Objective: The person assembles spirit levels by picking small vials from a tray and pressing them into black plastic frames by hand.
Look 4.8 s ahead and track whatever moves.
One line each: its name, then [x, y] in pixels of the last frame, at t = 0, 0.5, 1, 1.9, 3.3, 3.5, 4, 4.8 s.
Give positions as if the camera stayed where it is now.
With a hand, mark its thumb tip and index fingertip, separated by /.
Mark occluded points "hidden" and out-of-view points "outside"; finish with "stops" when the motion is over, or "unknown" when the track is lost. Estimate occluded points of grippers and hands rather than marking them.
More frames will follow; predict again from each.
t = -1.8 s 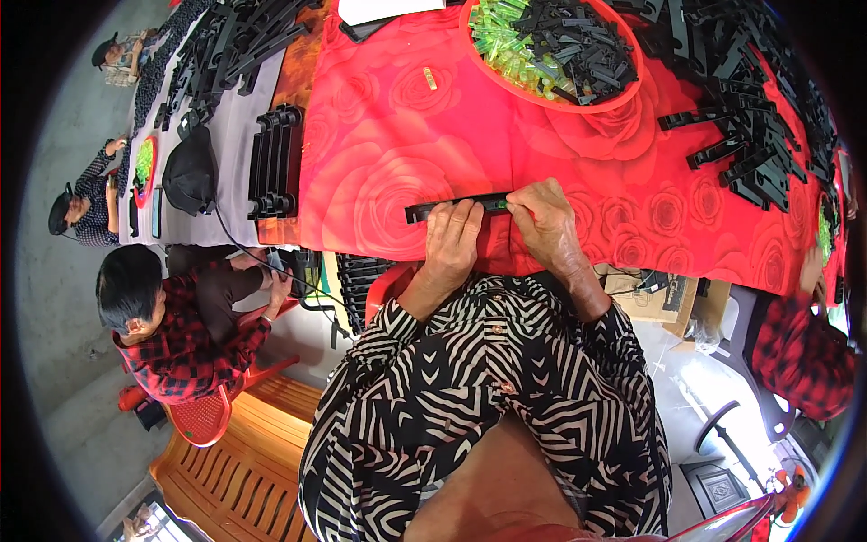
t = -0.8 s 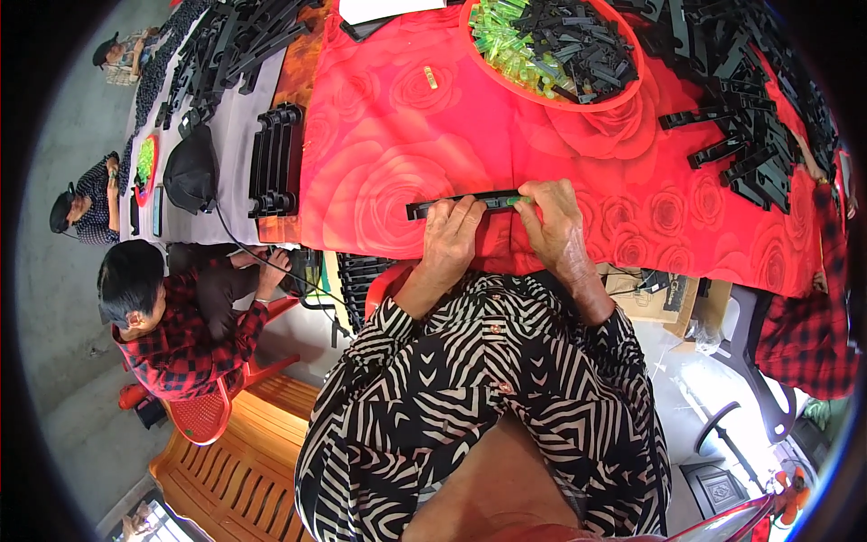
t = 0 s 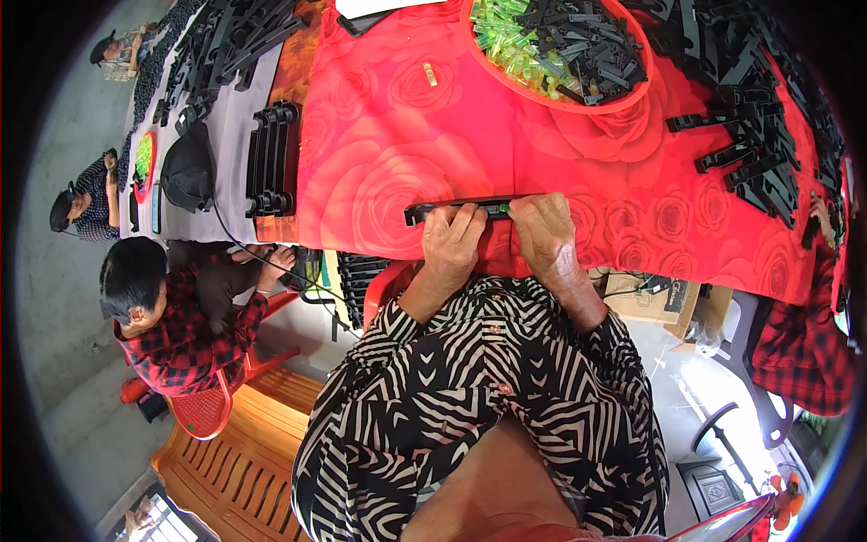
left hand: [477, 229]/[483, 209] [478, 230]/[482, 210] [472, 224]/[480, 205] [501, 211]/[496, 202] [508, 215]/[498, 214] [506, 212]/[495, 212] [506, 203]/[499, 197] [476, 216]/[469, 206]
right hand: [519, 219]/[515, 206] [517, 214]/[518, 205] [516, 215]/[516, 212] [522, 224]/[513, 199] [488, 158]/[507, 178] [485, 155]/[505, 176] [512, 201]/[511, 186] [590, 180]/[588, 179]

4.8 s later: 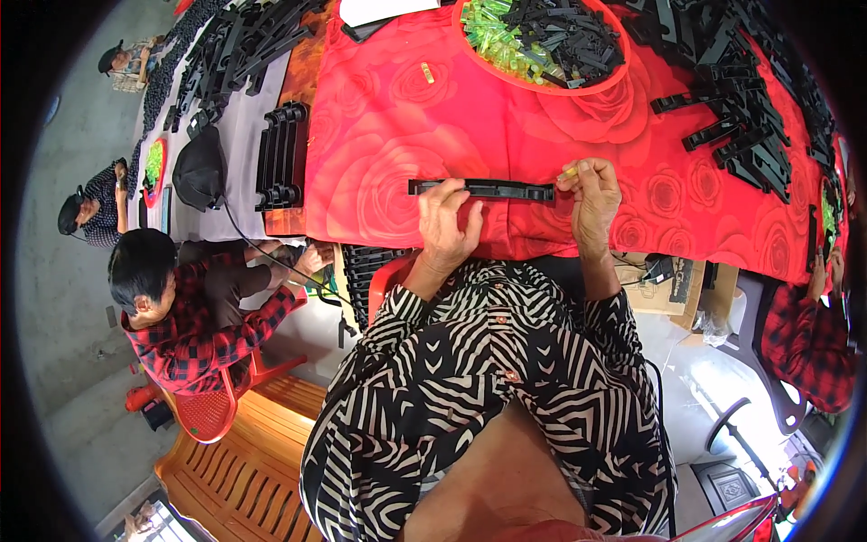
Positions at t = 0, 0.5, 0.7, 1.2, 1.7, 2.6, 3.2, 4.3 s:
black plastic level frame: [482, 188] [484, 189] [471, 179] [445, 181] [455, 190] [478, 181] [474, 178] [469, 179]
small yellow-green vial: [569, 173] [564, 181] [561, 182] [551, 177] [550, 177] [557, 182] hidden hidden
left hand: [475, 202]/[467, 190] [473, 201]/[475, 171] [468, 201]/[463, 172] [417, 187]/[433, 158] [442, 190]/[478, 173] [458, 190]/[462, 166] [475, 200]/[476, 181] [477, 196]/[476, 182]
right hand: [582, 163]/[581, 163] [576, 169]/[571, 160] [574, 168]/[570, 158] [562, 170]/[560, 159] [556, 170]/[556, 159] [566, 170]/[568, 160] [509, 181]/[512, 174] [504, 179]/[504, 173]

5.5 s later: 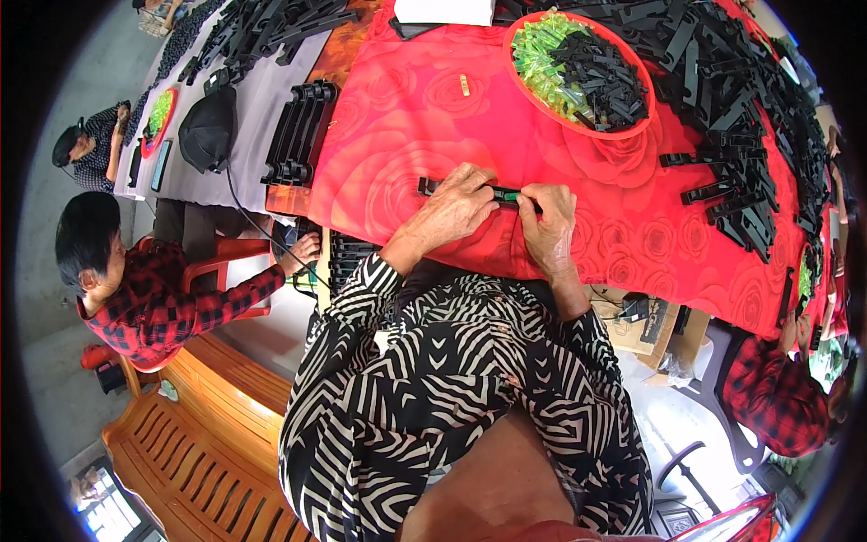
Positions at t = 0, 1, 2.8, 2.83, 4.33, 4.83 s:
left hand: [492, 207]/[489, 195] [501, 197]/[499, 186] [513, 206]/[516, 197] [512, 206]/[515, 197] [473, 205]/[472, 181] [464, 202]/[509, 187]
right hand: [522, 198]/[526, 194] [522, 198]/[523, 194] [520, 146]/[518, 172] [520, 147]/[518, 172] [603, 188]/[593, 187] [594, 186]/[587, 187]

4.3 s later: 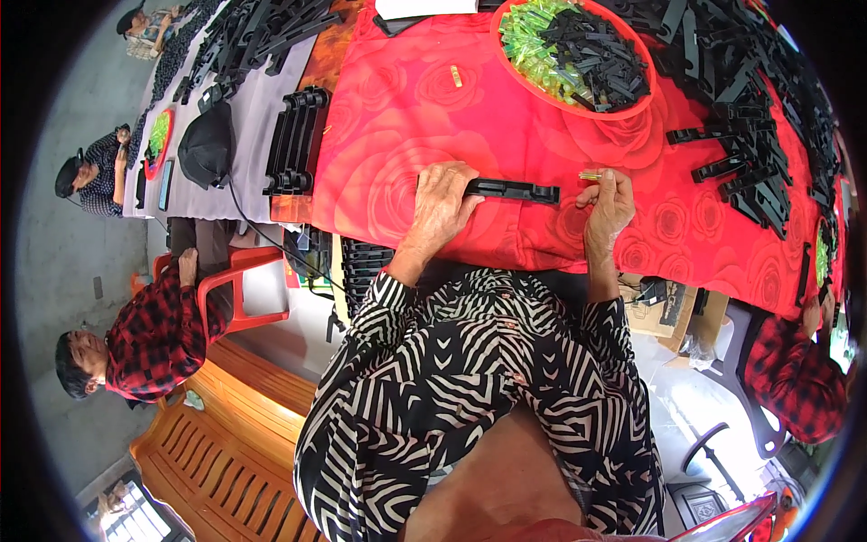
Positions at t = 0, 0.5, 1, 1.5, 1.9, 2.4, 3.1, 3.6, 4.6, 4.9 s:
black plastic level frame: [490, 187] [492, 184] [492, 188] [388, 141] [320, 136] [331, 142] stops
black plastic level frame: [703, 133] [703, 133] [703, 133] [703, 133] [703, 133] [703, 133] [696, 147] [584, 157] [480, 180] [499, 181]
small yellow-green vial: [589, 175] [583, 177] [585, 177] [587, 177] [577, 179] [623, 184] hidden hidden hidden hidden
left hand: [478, 198]/[474, 174] [468, 196]/[513, 177] [490, 201]/[514, 182] [400, 153]/[400, 134] [329, 149]/[318, 146] [440, 143]/[429, 125] [472, 163]/[467, 156] [470, 152]/[469, 145] [442, 152]/[432, 157] [450, 184]/[435, 177]
right hand: [611, 171]/[601, 170] [601, 170]/[594, 171] [605, 171]/[597, 171] [606, 171]/[598, 171] [594, 171]/[588, 172] [637, 167]/[628, 162] [659, 148]/[664, 150] [558, 237]/[553, 229] [531, 226]/[540, 204] [553, 200]/[559, 175]

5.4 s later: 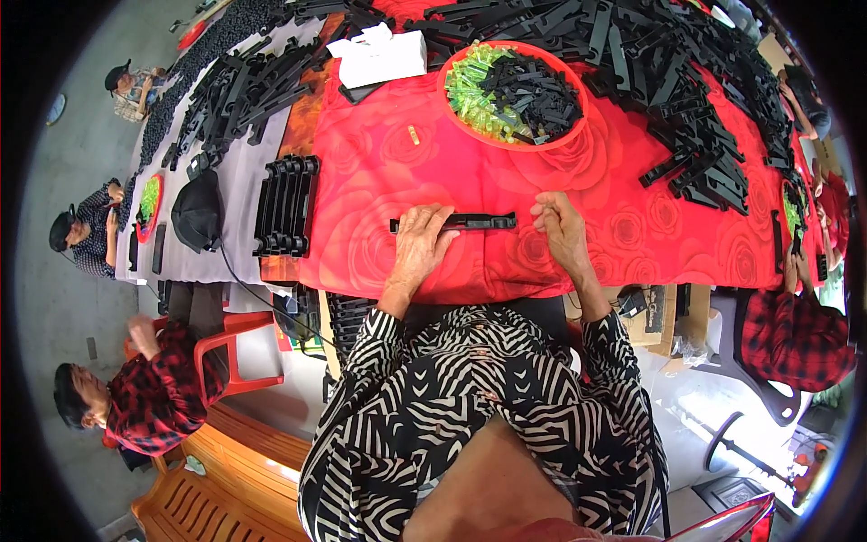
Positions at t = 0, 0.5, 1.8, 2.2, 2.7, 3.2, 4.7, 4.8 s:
black plastic level frame: [454, 222] [451, 223] [454, 235] [455, 235] [455, 235] [456, 237] stops
left hand: [455, 234]/[448, 208] [454, 234]/[448, 207] [454, 252]/[439, 228] [456, 256]/[453, 235] [457, 254]/[456, 235] [455, 252]/[457, 236] [452, 253]/[445, 236] [452, 253]/[445, 236]
right hand: [544, 211]/[538, 199] [484, 131]/[495, 128] [473, 239]/[477, 232] [475, 246]/[473, 240] stops

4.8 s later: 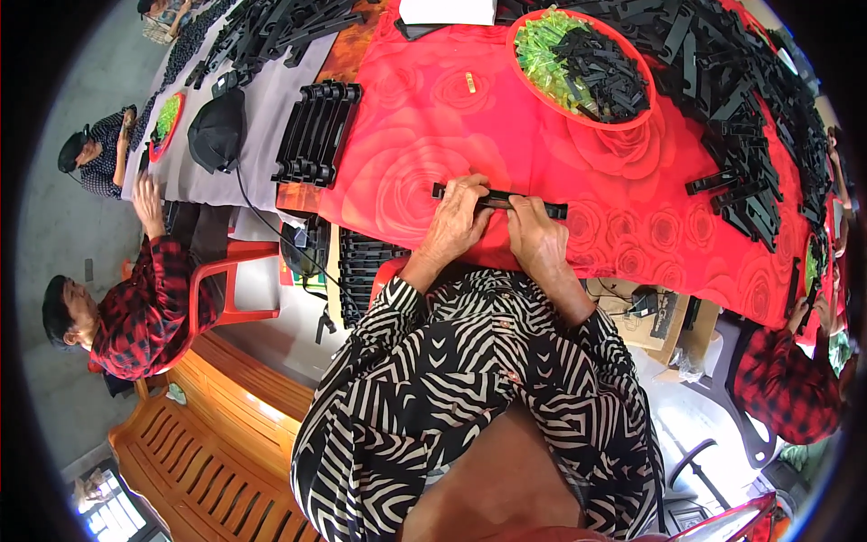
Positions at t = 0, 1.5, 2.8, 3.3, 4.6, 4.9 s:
left hand: [487, 210]/[485, 191] [491, 232]/[494, 212] [488, 230]/[489, 215] [489, 227]/[489, 213] [496, 233]/[494, 211] [496, 235]/[494, 212]
right hand: [512, 212]/[514, 203] [530, 215]/[524, 198] [521, 223]/[513, 207] [524, 221]/[514, 202] [527, 215]/[517, 194] [528, 213]/[519, 193]

